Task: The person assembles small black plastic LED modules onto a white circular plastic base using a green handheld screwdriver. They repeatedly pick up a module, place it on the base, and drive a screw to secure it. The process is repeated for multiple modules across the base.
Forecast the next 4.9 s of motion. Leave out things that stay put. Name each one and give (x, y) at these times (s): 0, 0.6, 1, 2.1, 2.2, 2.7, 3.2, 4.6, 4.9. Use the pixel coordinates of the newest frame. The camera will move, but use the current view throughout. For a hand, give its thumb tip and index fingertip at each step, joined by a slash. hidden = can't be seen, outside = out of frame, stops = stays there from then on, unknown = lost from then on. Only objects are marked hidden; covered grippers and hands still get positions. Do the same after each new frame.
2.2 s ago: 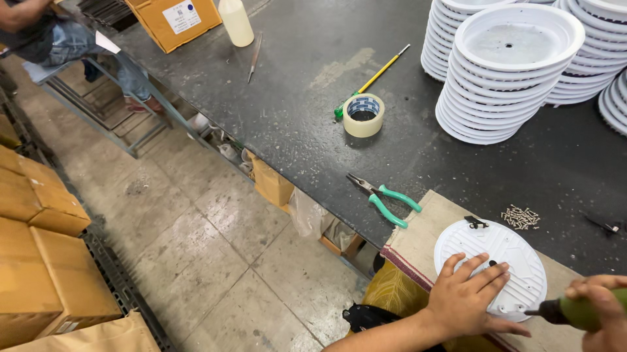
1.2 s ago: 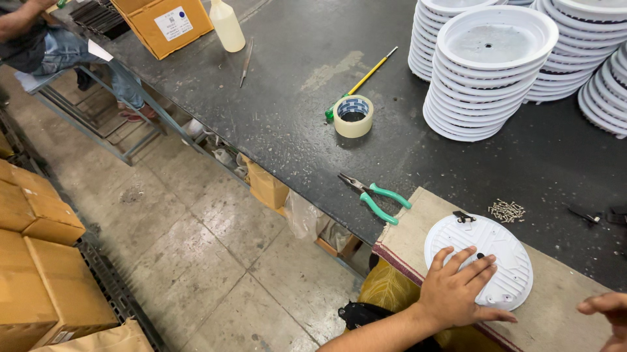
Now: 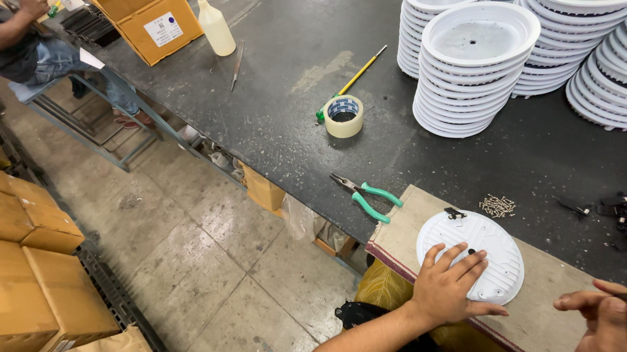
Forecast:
small black plastic clip module: hidden hidden hidden hidden hidden (513, 308) (499, 312) (505, 320) (497, 324)
left hand: (503, 313)/(477, 268) (502, 313)/(476, 268) (503, 312)/(483, 259) (494, 312)/(486, 267) (496, 301)/(485, 266) (508, 309)/(509, 296) (500, 316)/(500, 307) (492, 318)/(492, 310) (483, 319)/(482, 319)
right hand: (616, 307)/(592, 298) (616, 305)/(594, 298) (602, 309)/(585, 298) (617, 250)/outside (626, 255)/outside (525, 326)/(521, 313) (510, 321)/(507, 307) (512, 331)/(517, 324) (508, 327)/(504, 324)

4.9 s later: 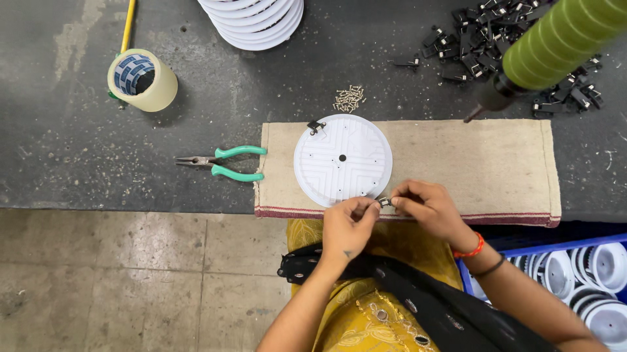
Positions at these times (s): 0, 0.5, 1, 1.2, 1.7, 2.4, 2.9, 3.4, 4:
small black plastic clip module: (387, 202) (385, 203) (383, 222) (387, 208) (374, 192) (371, 197) hidden hidden hidden
left hand: (375, 207)/(375, 206) (365, 202)/(375, 205) (377, 228)/(373, 226) (373, 207)/(358, 205) (364, 187)/(351, 179) (357, 186)/(354, 179) (354, 183)/(356, 179) (355, 190)/(355, 183) (354, 199)/(353, 196)
right hand: (396, 199)/(393, 198) (393, 211)/(390, 216) (387, 229)/(387, 233) (376, 216)/(384, 213) (368, 201)/(383, 198) (365, 208)/(384, 205) (381, 204)/(381, 200) (370, 179)/(370, 173) (369, 186)/(369, 181)

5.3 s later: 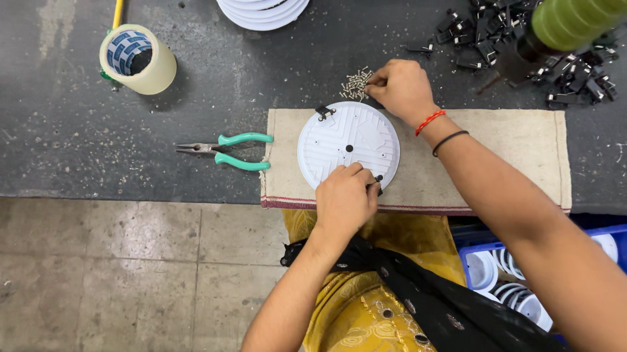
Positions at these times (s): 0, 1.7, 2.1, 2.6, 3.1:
green electric screwdriver: (568, 24) (551, 101) (520, 143) (517, 135) (499, 137)
right hand: (371, 88)/(373, 83) (626, 41)/outside (430, 148)/(459, 135) (413, 152)/(441, 135) (401, 159)/(422, 141)

